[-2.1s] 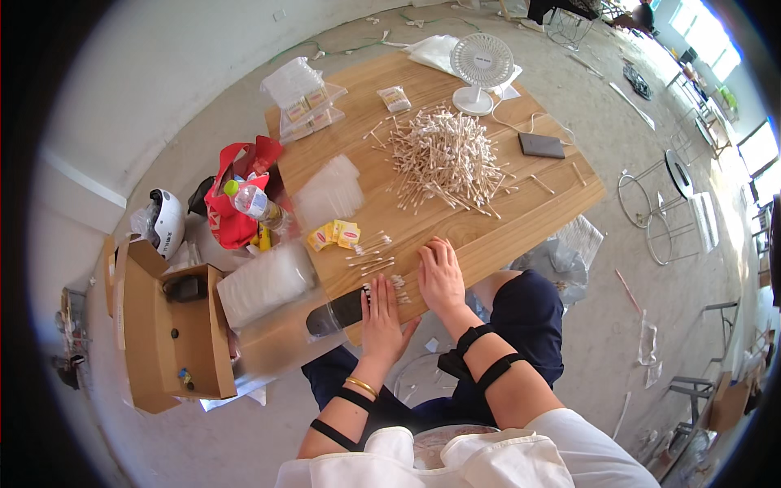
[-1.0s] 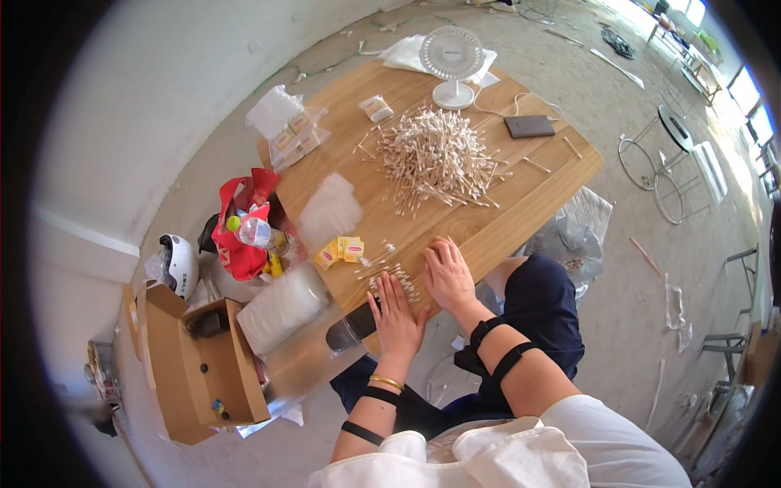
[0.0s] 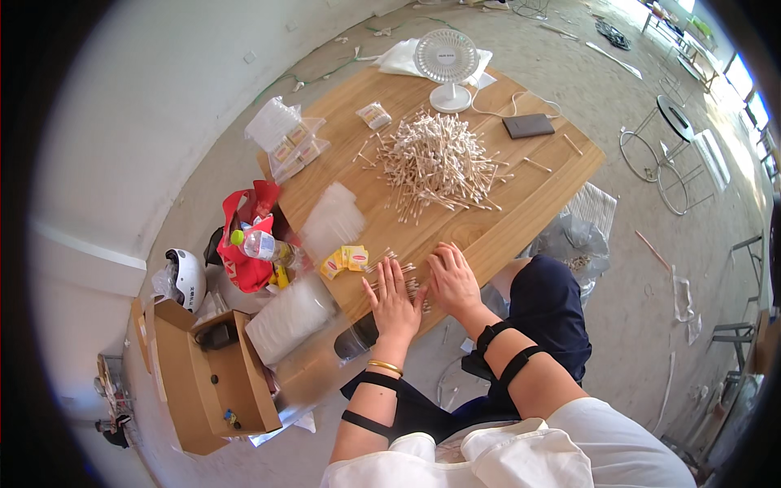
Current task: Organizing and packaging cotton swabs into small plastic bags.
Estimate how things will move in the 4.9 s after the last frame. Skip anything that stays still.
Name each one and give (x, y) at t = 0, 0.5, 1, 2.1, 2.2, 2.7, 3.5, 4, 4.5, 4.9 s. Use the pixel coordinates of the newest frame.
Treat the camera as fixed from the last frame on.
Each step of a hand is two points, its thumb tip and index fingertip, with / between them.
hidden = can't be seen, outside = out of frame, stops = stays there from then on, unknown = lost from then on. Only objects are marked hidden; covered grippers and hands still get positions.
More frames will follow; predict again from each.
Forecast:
left hand: (425, 287)/(392, 261) (417, 284)/(384, 257) (396, 283)/(366, 259) (427, 288)/(391, 264) (425, 287)/(389, 264) (421, 336)/(400, 307) (430, 315)/(405, 289) stops
right hand: (432, 276)/(430, 256) (433, 270)/(431, 257) (399, 264)/(389, 253) (438, 269)/(433, 257) (439, 269)/(434, 257) (427, 289)/(422, 280) (418, 286)/(413, 282) (412, 282)/(411, 277) (419, 279)/(418, 275) (431, 245)/(433, 242)

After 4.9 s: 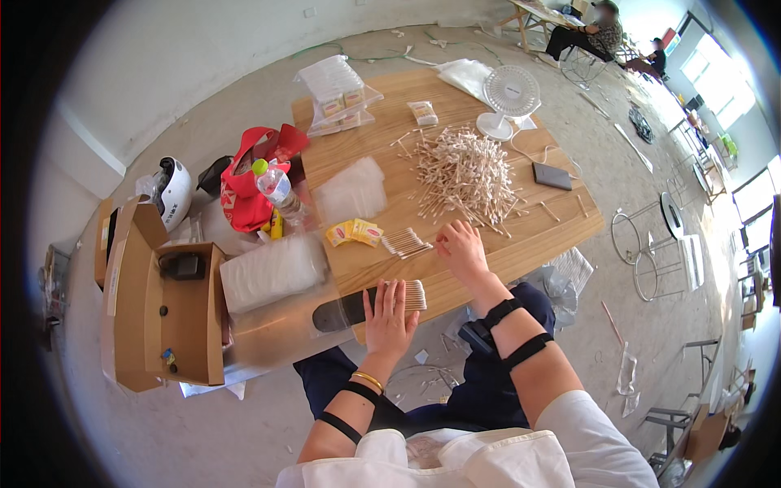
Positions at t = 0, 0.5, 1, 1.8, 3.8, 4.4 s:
bunch of cotton swabs: (409, 295) (404, 293) (392, 295) stops
left hand: (416, 313)/(400, 282) (406, 307)/(377, 275) (402, 314)/(370, 283) (399, 318)/(381, 286) (404, 323)/(375, 289) (386, 323)/(353, 293)
right hand: (436, 248)/(439, 245) (409, 314)/(421, 271) (393, 309)/(402, 268) (408, 271)/(408, 268) (400, 276)/(400, 273) (420, 304)/(412, 290)

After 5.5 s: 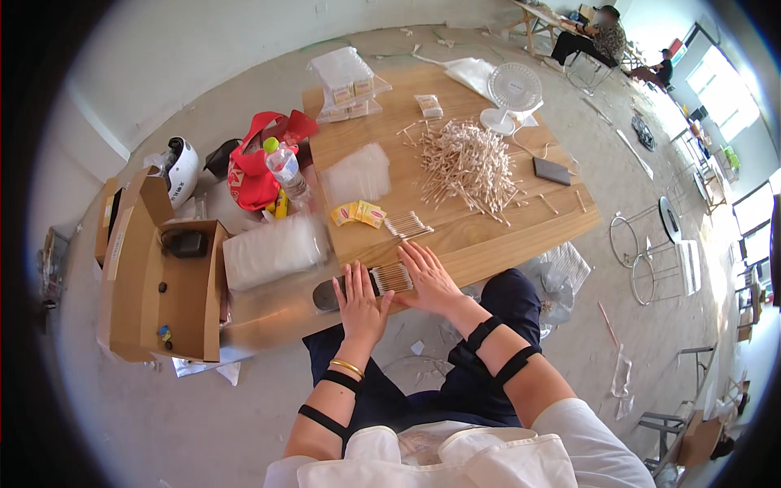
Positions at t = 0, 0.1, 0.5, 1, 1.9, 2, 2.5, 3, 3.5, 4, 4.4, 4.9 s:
yellow label card: hidden hidden hidden hidden hidden hidden hidden (353, 213) (380, 281) stops
left hand: (391, 291)/(360, 267) (394, 294)/(363, 268) (396, 300)/(363, 271) (403, 301)/(381, 269) (389, 286)/(358, 257) (380, 265)/(356, 239) (370, 226)/(372, 219) (360, 235)/(358, 232) (368, 295)/(375, 290) (402, 317)/(384, 277) (394, 302)/(366, 268) (375, 249)/(360, 234)

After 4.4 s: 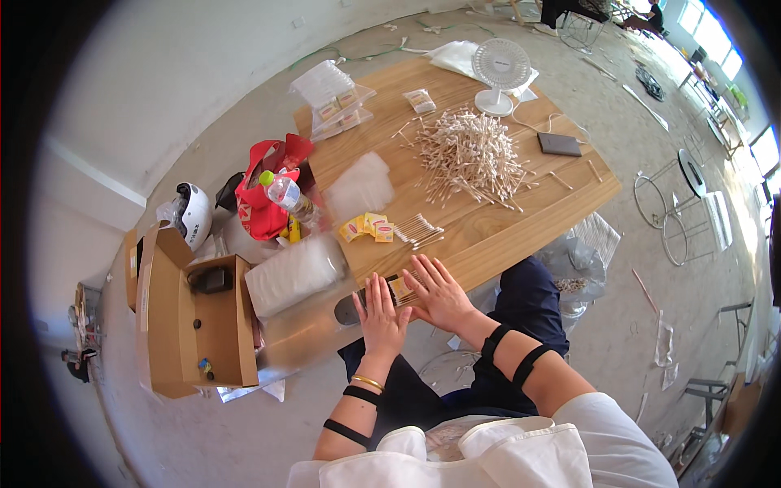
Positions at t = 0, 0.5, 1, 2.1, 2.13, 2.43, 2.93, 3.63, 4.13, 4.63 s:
bunch of cotton swabs: (404, 289) (404, 289) (404, 291) (400, 289) (400, 289) (374, 300) (362, 305) stops
yellow label card: (402, 288) (401, 288) (401, 290) (397, 288) (397, 288) (373, 299) (358, 304) stops
small clear plastic bag: hidden hidden (328, 232) (346, 292) (345, 293) (359, 302) (356, 308) stops
left hand: (415, 308)/(383, 278) (389, 258)/(372, 245) (343, 242)/(337, 244) (363, 304)/(356, 308) (362, 305)/(356, 308) (362, 304)/(358, 308) (332, 300)/(334, 309) (335, 299)/(333, 296) (426, 278)/(409, 252) (429, 284)/(410, 255)
right hand: (409, 310)/(405, 270) (412, 305)/(405, 270) (412, 306)/(406, 271) (413, 301)/(402, 270) (411, 301)/(400, 270) (388, 310)/(376, 282) (377, 321)/(378, 274) (418, 288)/(411, 272) (443, 246)/(447, 223) (428, 254)/(424, 224)

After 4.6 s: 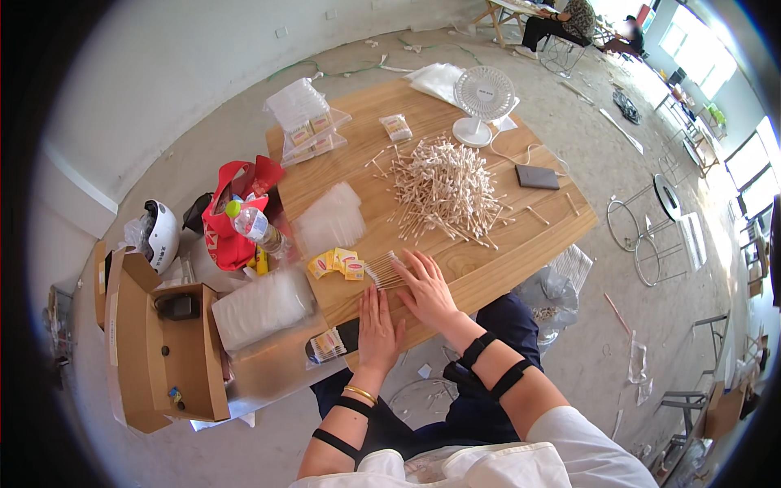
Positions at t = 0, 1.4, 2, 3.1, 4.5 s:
bunch of cotton swabs: (386, 271) (402, 303) (404, 302) (394, 310) hidden
left hand: (401, 320)/(381, 291) (422, 330)/(393, 296) (420, 324)/(389, 291) (403, 323)/(367, 293) unknown
right hand: (400, 291)/(397, 260) (400, 289)/(395, 284) (429, 313)/(424, 286) (401, 327)/(406, 284) unknown

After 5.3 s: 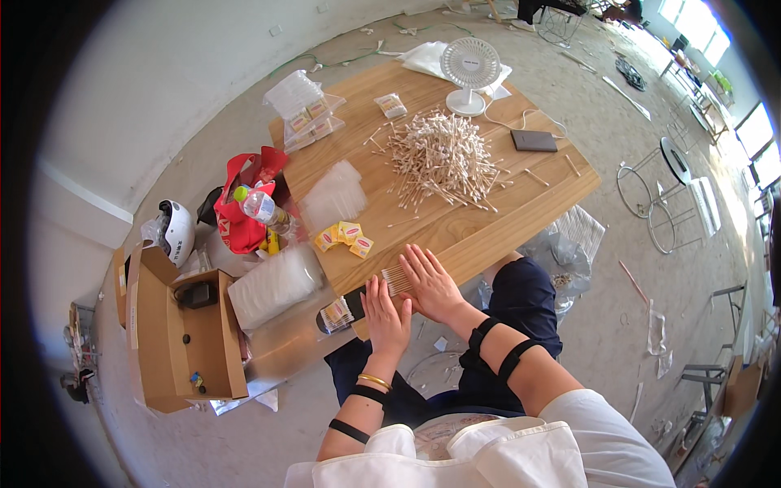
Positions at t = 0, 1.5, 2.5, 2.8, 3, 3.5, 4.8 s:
bunch of cotton swabs: (397, 281) (382, 288) (343, 309) (331, 316) stops
left hand: (410, 301)/(385, 279) (330, 315)/(310, 303) (318, 301)/(335, 310) (316, 300)/(330, 315) (314, 302)/(328, 317) (321, 298)/(320, 294) (426, 297)/(412, 267)
right hand: (402, 294)/(404, 254) (387, 303)/(385, 266) (367, 318)/(360, 281) (351, 330)/(350, 285) (358, 331)/(357, 284) (410, 244)/(407, 224) (411, 249)/(399, 234)

